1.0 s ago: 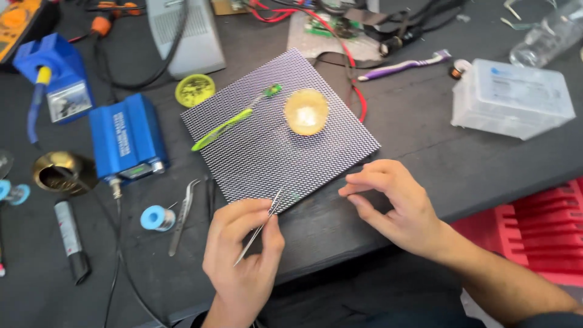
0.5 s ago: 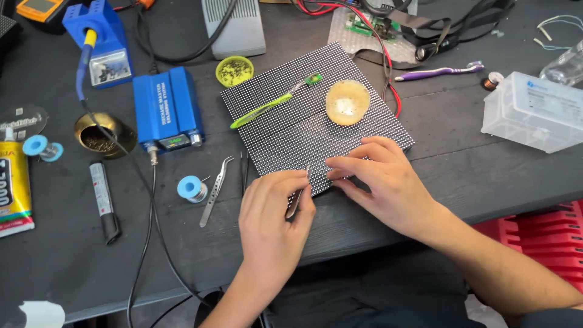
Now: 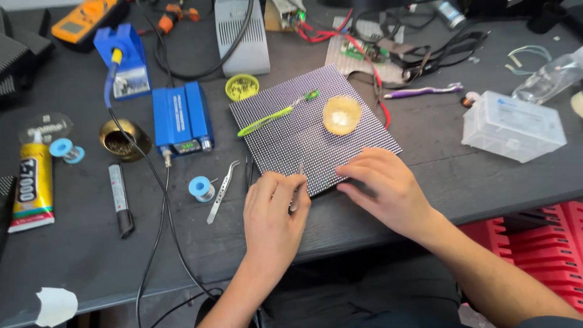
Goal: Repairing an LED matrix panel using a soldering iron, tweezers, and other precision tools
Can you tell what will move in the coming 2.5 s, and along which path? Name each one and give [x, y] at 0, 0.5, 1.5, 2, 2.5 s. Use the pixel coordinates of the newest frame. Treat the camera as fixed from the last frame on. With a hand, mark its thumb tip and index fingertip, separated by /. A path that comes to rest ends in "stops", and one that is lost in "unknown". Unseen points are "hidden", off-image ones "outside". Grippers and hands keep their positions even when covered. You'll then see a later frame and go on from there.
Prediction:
straight metal tweezers: [297, 189] [314, 173] hidden hidden hidden
left hand: [302, 183]/[303, 182] [334, 191]/[319, 176] unknown
right hand: [343, 183]/[341, 172] [493, 219]/[483, 205] outside/[566, 193] outside outside

